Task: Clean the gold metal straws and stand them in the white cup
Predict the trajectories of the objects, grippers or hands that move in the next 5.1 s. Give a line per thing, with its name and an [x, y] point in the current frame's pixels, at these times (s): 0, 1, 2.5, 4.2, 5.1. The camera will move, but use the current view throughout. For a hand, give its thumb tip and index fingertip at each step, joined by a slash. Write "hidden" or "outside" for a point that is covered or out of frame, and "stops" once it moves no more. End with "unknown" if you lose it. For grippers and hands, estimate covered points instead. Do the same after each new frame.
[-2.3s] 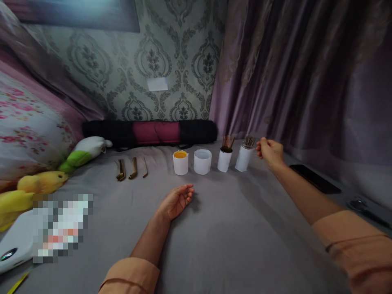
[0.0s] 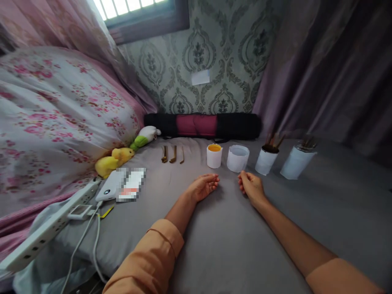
gold metal spoon straw: [183, 155] [183, 155] hidden hidden [194, 158]
left hand: [217, 177]/[217, 176] [186, 164]/[186, 163] unknown

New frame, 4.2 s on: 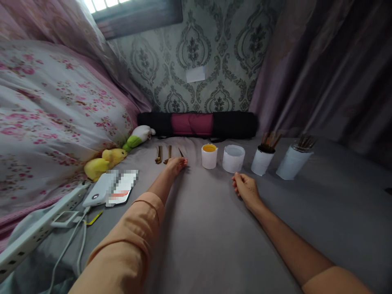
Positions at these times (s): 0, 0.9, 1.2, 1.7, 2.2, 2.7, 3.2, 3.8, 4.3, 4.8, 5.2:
gold metal spoon straw: hidden [187, 159] [189, 162] [190, 160] [194, 148] [216, 150] [230, 164] [239, 172] [238, 173] stops
right hand: [235, 173]/[232, 181] [235, 173]/[232, 181] [235, 174]/[232, 181] [234, 174]/[232, 181] [234, 175]/[231, 179] [234, 174]/[230, 177] [232, 175]/[229, 176] [228, 180]/[226, 175] [229, 176]/[225, 177] [230, 177]/[226, 177] [233, 175]/[230, 176]

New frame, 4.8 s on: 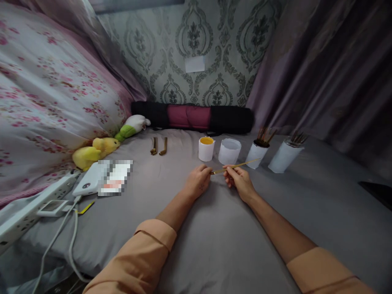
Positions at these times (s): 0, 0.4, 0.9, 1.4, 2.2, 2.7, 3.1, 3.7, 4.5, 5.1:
gold metal spoon straw: [236, 166] [236, 166] [237, 166] [238, 166] [236, 167] [234, 169] [232, 171] [231, 171] [236, 170] [281, 157]
right hand: [228, 168]/[224, 168] [230, 166]/[227, 167] [230, 166]/[227, 167] [230, 168]/[226, 169] [231, 168]/[228, 169] [240, 163]/[236, 166] [250, 160]/[244, 163] [258, 158]/[253, 161] [264, 159]/[258, 162] [329, 147]/[319, 151]

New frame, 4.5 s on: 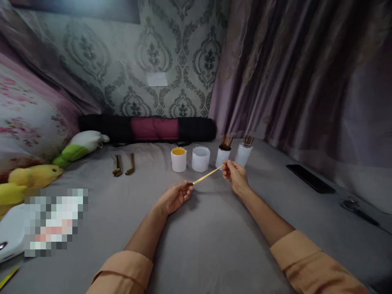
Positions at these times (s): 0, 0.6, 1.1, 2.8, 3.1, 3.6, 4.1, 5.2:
gold metal spoon straw: [208, 174] [239, 157] [269, 139] [261, 130] [257, 133] [252, 140] stops
right hand: [228, 160]/[224, 164] [265, 145]/[260, 149] [306, 128]/[299, 130] [278, 117]/[273, 120] [268, 119]/[267, 121] [256, 129]/[257, 130] [254, 135]/[252, 137] [257, 133]/[255, 135]

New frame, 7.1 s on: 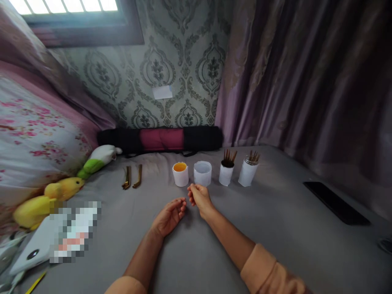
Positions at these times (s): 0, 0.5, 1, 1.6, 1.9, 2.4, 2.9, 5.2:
left hand: [183, 202]/[185, 199] [181, 200]/[183, 197] [178, 197]/[179, 195] [152, 183]/[152, 184] [137, 181]/[139, 180] [137, 182]/[136, 180] [137, 182]/[137, 181] [140, 176]/[141, 176]
right hand: [191, 184]/[188, 190] [188, 188]/[186, 195] [186, 190]/[184, 196] stops

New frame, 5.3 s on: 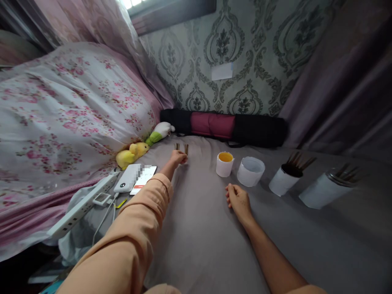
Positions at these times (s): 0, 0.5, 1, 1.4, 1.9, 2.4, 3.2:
gold metal spoon straw: [187, 151] [188, 152] [190, 154] [193, 155] [199, 160] [205, 163] [223, 164]
left hand: [188, 156]/[188, 155] [190, 157]/[190, 155] [192, 160]/[193, 158] [196, 165]/[197, 162] [206, 173]/[206, 170] [212, 181]/[213, 177] [217, 187]/[222, 183]

